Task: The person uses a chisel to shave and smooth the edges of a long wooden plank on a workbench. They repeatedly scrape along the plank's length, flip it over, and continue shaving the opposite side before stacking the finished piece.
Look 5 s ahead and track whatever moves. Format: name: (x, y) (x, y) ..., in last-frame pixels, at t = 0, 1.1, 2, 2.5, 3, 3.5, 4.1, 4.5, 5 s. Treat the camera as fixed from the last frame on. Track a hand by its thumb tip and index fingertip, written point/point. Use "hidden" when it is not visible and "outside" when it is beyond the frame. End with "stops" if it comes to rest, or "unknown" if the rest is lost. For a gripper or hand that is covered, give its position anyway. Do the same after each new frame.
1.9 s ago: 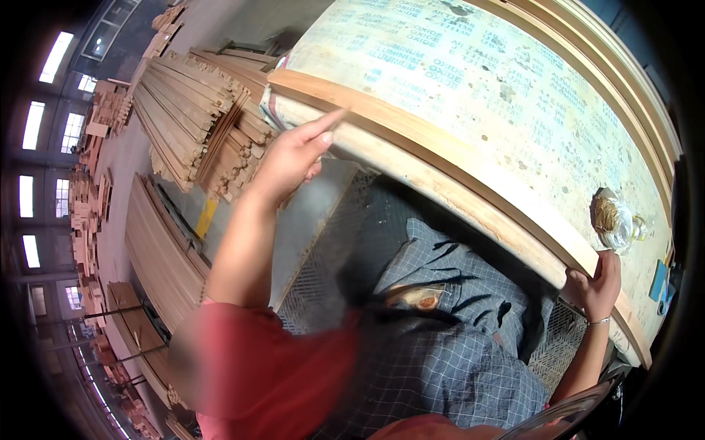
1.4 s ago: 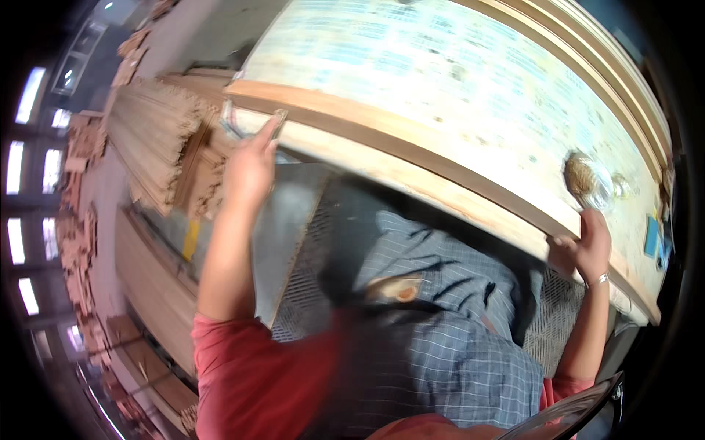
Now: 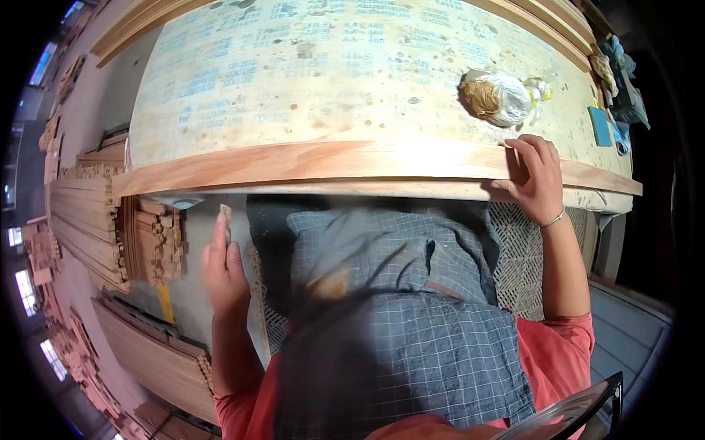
long wooden plank: (369, 159) (345, 176) (410, 177) (429, 176) (464, 179) (449, 173) (440, 154) (444, 152) (403, 146)
wooden-handled flat scraper (chisel): (226, 229) (304, 191) (329, 215) (313, 206) (249, 216) (228, 217) (254, 223) (314, 200) (548, 178)
left hand: (231, 246)/(221, 216) (299, 212)/(302, 176) (326, 234)/(329, 200) (321, 213)/(306, 176) (231, 199)/(212, 176) (208, 202)/(187, 182) (240, 205)/(215, 180) (321, 202)/(311, 157) (529, 188)/(550, 178)
right hand: (497, 184)/(512, 142) (419, 196)/(439, 161) (424, 181)/(433, 155) (530, 200)/(556, 165) (473, 200)/(507, 169) (424, 196)/(453, 169) (431, 190)/(453, 148) (543, 191)/(564, 165) (582, 194)/(598, 174)

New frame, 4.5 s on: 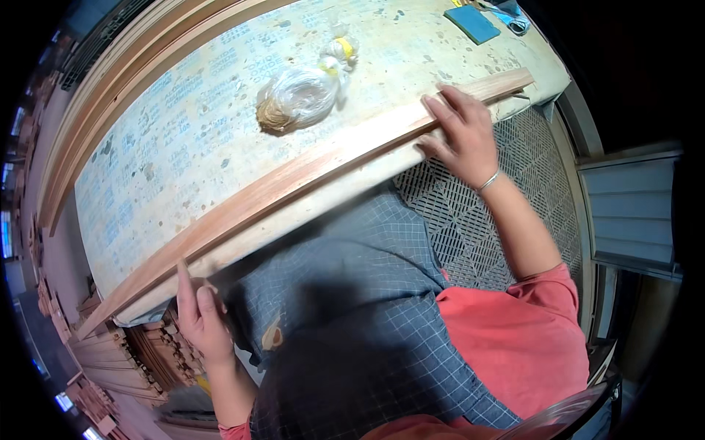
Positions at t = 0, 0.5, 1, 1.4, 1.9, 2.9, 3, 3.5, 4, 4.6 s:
long wooden plank: (289, 179) (251, 199) (452, 102) (463, 97) (463, 95) (321, 159) (308, 170) (254, 201) stops
wooden-handled flat scraper (chisel): (196, 288) (399, 133) (441, 105) (461, 103) (466, 102) (300, 176) (288, 210) (273, 235) (300, 210) (330, 217)
left hand: (200, 288)/(179, 260) (376, 163)/(403, 130) (423, 116)/(431, 102) (451, 115)/(454, 102) (456, 109)/(459, 103) (288, 209)/(303, 159) (282, 239)/(288, 192) (271, 272)/(267, 234) (286, 237)/(295, 202) (317, 248)/(324, 213)
right hand: (427, 140)/(428, 99) (491, 106)/(496, 73) (488, 108)/(495, 75) (486, 107)/(493, 74) (484, 105)/(492, 73) (362, 182)/(353, 150) (363, 178)/(357, 141) (337, 182)/(331, 135) (367, 162)/(372, 106) (388, 167)/(403, 89)

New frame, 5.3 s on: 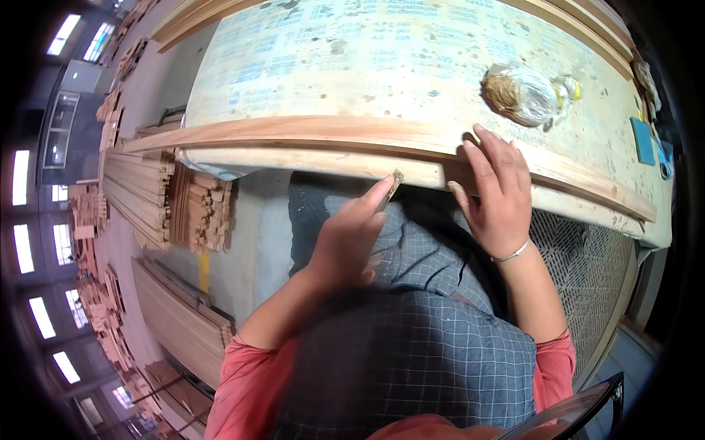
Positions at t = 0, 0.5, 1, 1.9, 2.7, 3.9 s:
long wooden plank: (369, 132) (352, 130) (351, 131) (346, 129) (378, 142) (359, 144)
wooden-handled flat scraper (chisel): (387, 195) (321, 146) (318, 147) (351, 144) (314, 174) (307, 161)
left hand: (379, 224)/(388, 192) (316, 165)/(319, 136) (314, 168)/(319, 137) (344, 164)/(353, 130) (311, 197)/(302, 163) (309, 183)/(301, 152)
right hand: (465, 183)/(470, 144) (409, 157)/(422, 122) (412, 157)/(420, 121) (410, 155)/(421, 120) (573, 198)/(585, 157) (477, 173)/(484, 140)

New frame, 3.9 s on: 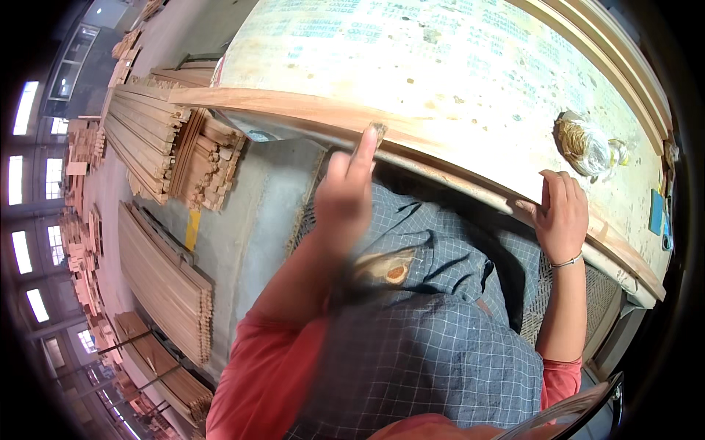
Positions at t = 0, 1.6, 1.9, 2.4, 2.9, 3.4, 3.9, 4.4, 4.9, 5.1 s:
long wooden plank: (424, 140) (408, 139) (429, 140) (417, 132) (416, 136) (412, 134) (424, 136) (420, 135) (454, 149) (455, 154)
wooden-handled flat scraper (chisel): (374, 143) (354, 159) (294, 164) (282, 160) (277, 165) (284, 172) (298, 176) (358, 164) (416, 50) (451, 25)
left hand: (368, 167)/(373, 133) (332, 184)/(338, 143) (288, 185)/(280, 152) (274, 179)/(263, 151) (269, 183)/(258, 157) (281, 186)/(272, 157) (296, 194)/(288, 162) (343, 186)/(344, 151) (389, 70)/(424, 46) (420, 47)/(461, 27)
right hand: (529, 201)/(546, 175) (549, 206)/(560, 179) (582, 231)/(598, 208) (547, 210)/(559, 180) (555, 217)/(567, 189) (539, 206)/(563, 175) (543, 200)/(557, 168) (534, 196)/(552, 166) (527, 191)/(549, 171) (526, 191)/(547, 170)

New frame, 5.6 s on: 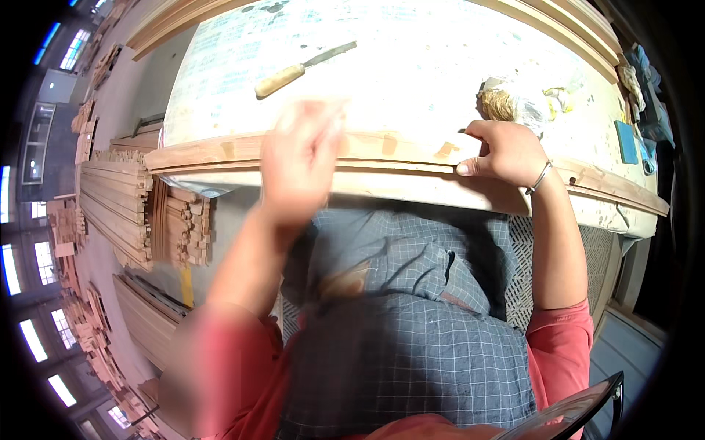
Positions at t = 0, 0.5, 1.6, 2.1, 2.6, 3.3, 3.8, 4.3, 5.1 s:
long wooden plank: (391, 151) (367, 172) (254, 195) (183, 238) (140, 244) (138, 244) (134, 279) stops
left hand: (338, 125)/(349, 102) (422, 206)/(436, 198) (204, 203)/(227, 198) (173, 242)/(182, 231) (279, 228)/(287, 221) (223, 247)/(229, 242) (176, 304)/(182, 301) (185, 293)/(181, 291) (180, 297)/(178, 294)
right hand: (459, 168)/(472, 137) (424, 181)/(428, 161) (596, 203)/(604, 181) (522, 238)/(525, 221) (322, 246)/(305, 217) (317, 247)/(309, 229) (351, 226)/(355, 211) (349, 236)/(355, 221) (361, 233)/(367, 218)

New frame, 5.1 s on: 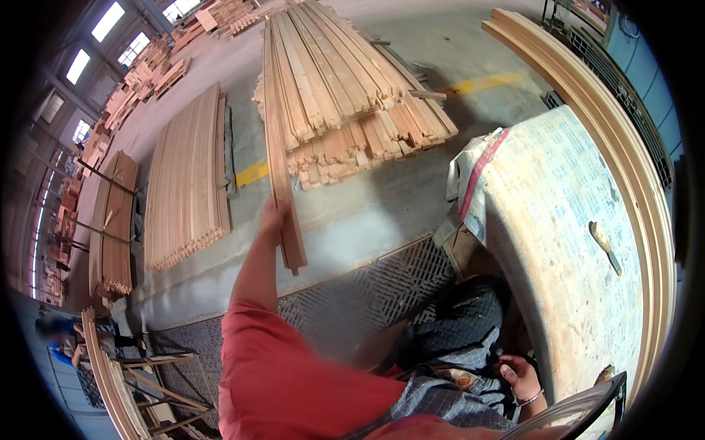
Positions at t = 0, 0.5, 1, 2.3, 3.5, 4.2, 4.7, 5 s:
long wooden plank: (274, 126) (284, 121) (280, 95) (276, 77) hidden hidden hidden hidden
wooden-handled flat scraper (chisel): (606, 249) (606, 249) (606, 249) (606, 249) (606, 249) (606, 249) (589, 243) (591, 245)
left hand: (289, 199)/(287, 193) (307, 214)/(311, 217) (299, 176)/(300, 185) (291, 146)/(283, 146) (372, 224)/(371, 217) (576, 269)/(598, 254) (580, 247)/(589, 233) (581, 248)/(589, 237)
right hand: (501, 367)/(502, 358) (503, 367)/(505, 358) (496, 370)/(502, 361) (499, 364)/(499, 359) (523, 360)/(540, 341) (600, 388)/(624, 372) (642, 334)/(653, 326) (637, 320)/(650, 311)

